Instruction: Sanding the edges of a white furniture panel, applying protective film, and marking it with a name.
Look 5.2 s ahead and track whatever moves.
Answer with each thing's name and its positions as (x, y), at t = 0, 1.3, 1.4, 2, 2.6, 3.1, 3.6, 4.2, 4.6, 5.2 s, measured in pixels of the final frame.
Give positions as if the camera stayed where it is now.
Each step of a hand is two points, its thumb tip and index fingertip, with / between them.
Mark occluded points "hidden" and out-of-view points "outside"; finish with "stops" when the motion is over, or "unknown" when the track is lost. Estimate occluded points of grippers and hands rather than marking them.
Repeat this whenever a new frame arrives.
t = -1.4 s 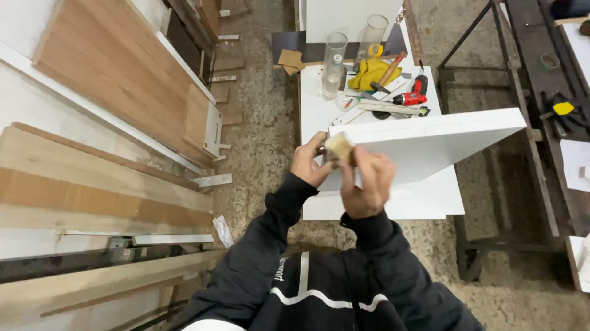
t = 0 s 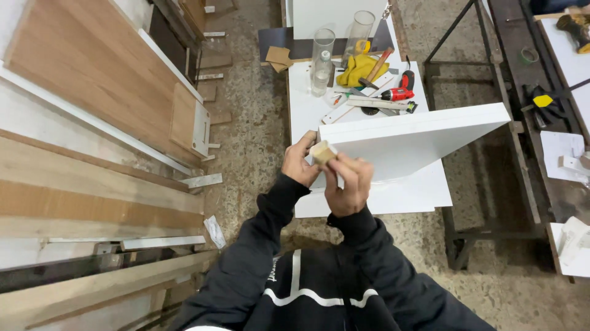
white furniture panel: (406, 145) (400, 145) (402, 138) (405, 138) (398, 146) (397, 140) (406, 142) (402, 143) (401, 145) (383, 125)
small wooden sanding block with sandpaper: (323, 154) (471, 117) (377, 125) (326, 140) (466, 121) (538, 132) (343, 182) (405, 172) (394, 180) (400, 210)
left hand: (330, 158)/(322, 139) (335, 156)/(327, 135) (337, 155)/(328, 133) (327, 155)/(317, 129) (334, 158)/(326, 136) (334, 154)/(324, 135) (335, 155)/(326, 132) (336, 156)/(326, 133) (336, 159)/(325, 136) (323, 144)/(322, 115)
right hand: (334, 163)/(346, 159) (455, 125)/(468, 123) (377, 141)/(384, 135) (339, 146)/(341, 143) (452, 135)/(465, 129) (520, 139)/(546, 135) (348, 193)/(351, 138) (405, 175)/(443, 125) (394, 184)/(417, 131) (408, 221)/(440, 186)

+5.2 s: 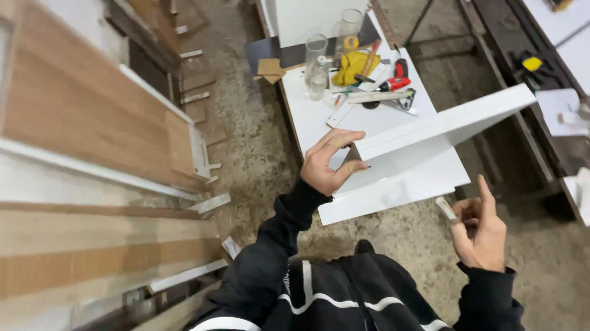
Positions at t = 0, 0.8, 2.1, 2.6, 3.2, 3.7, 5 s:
white furniture panel: (431, 136) (378, 119) (415, 121) (431, 117) (435, 120) stops
small wooden sanding block with sandpaper: (447, 210) (345, 244) (384, 173) (355, 150) (385, 143) (408, 134) (359, 156)
left hand: (368, 165)/(361, 136) (321, 137)/(335, 136) (368, 172)/(356, 118) (374, 165)/(374, 132) (379, 166)/(377, 136) (380, 167)/(379, 135) (373, 167)/(374, 132)
right hand: (458, 220)/(485, 179) (349, 255)/(388, 224) (390, 185)/(401, 166) (370, 162)/(352, 143) (395, 161)/(381, 150) (423, 144)/(412, 133) (371, 171)/(361, 162)

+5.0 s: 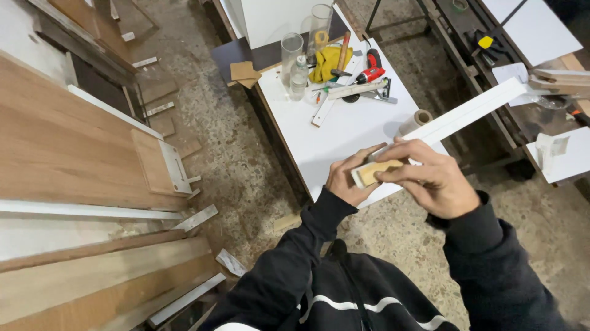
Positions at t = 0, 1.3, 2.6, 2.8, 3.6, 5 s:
small wooden sanding block with sandpaper: (376, 172) (410, 148) (411, 148) (409, 149) (453, 168) (402, 164)
left hand: (386, 178)/(382, 144) (382, 179)/(376, 148) (382, 181)/(376, 149) (383, 176)/(375, 145) (376, 172)/(363, 140) (380, 173)/(371, 127)
right hand: (390, 185)/(380, 179) (424, 149)/(417, 143) (424, 149)/(416, 142) (410, 165)/(402, 162) (460, 182)/(465, 177) (400, 174)/(423, 160)

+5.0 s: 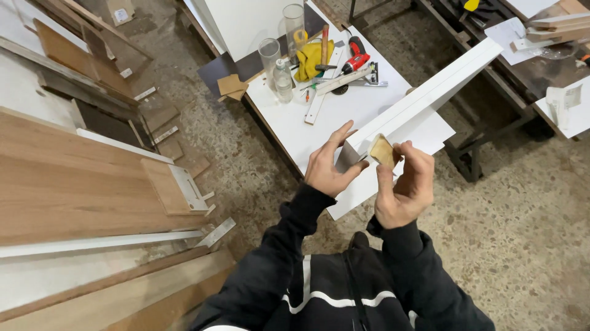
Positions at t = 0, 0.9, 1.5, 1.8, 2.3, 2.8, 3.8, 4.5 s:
white furniture panel: (415, 109) (411, 106) (407, 111) (401, 111) (403, 111) (402, 114) (399, 116) (398, 118)
small wooden sanding block with sandpaper: (383, 153) (364, 149) (373, 154) (372, 156) (361, 159) (365, 151) (373, 156) (378, 143)
left hand: (366, 165)/(349, 119) (342, 147)/(366, 128) (347, 156)/(366, 135) (344, 156)/(361, 136) (342, 160)/(366, 138) (341, 158)/(366, 138) (342, 159)/(363, 137) (338, 160)/(357, 136)
right hand: (382, 163)/(402, 146) (355, 159)/(377, 148) (358, 166)/(380, 158) (357, 169)/(379, 160) (346, 173)/(364, 166) (351, 167)/(368, 162) (357, 172)/(370, 168) (367, 157)/(379, 151)

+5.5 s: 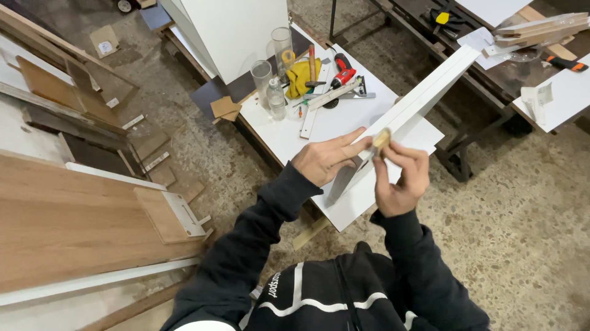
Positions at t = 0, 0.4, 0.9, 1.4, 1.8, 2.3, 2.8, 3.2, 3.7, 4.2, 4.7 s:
small wooden sanding block with sandpaper: (380, 142) (355, 157) (368, 139) (447, 78) (414, 111) (352, 188) (354, 167) (361, 164) (369, 160) (412, 182) (416, 190)
left hand: (353, 163)/(371, 138) (346, 166)/(368, 140) (352, 163)/(363, 146) (349, 162)/(370, 140) (348, 160)/(368, 138) (348, 162)/(366, 136) (353, 160)/(374, 136) (350, 163)/(372, 136) (349, 163)/(373, 139) (367, 166)/(377, 139) (363, 160)/(375, 136)
right hand: (378, 156)/(387, 149) (354, 171)/(362, 166) (371, 154)/(377, 150) (439, 93)/(448, 82) (404, 127)/(417, 114) (353, 201)/(363, 187) (358, 171)/(367, 166) (366, 166)/(373, 162) (370, 167)/(379, 160) (418, 189)/(424, 164) (421, 197)/(425, 173)

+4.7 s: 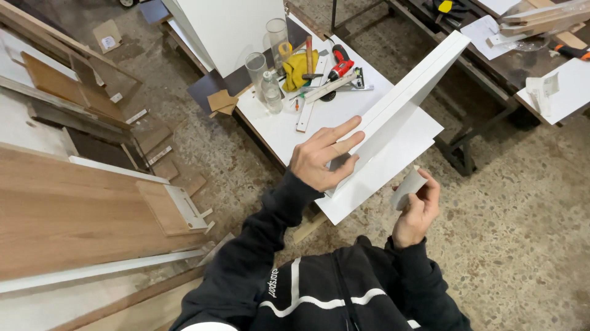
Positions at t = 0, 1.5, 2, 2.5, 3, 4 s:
white furniture panel: (401, 105) (403, 115) (400, 113) (401, 110) (403, 110) (416, 100)
small wooden sanding block with sandpaper: (408, 188) (392, 197) (405, 209) (405, 216) (426, 152) (491, 124)
left hand: (352, 158)/(363, 134) (362, 160)/(340, 127) (347, 154)/(342, 141) (347, 151)/(344, 140) (369, 164)/(346, 126) (360, 153)/(360, 139)
right hand: (414, 196)/(418, 171) (399, 206)/(386, 171) (414, 219)/(404, 186) (414, 226)/(406, 194) (428, 164)/(436, 148) (499, 130)/(504, 75)

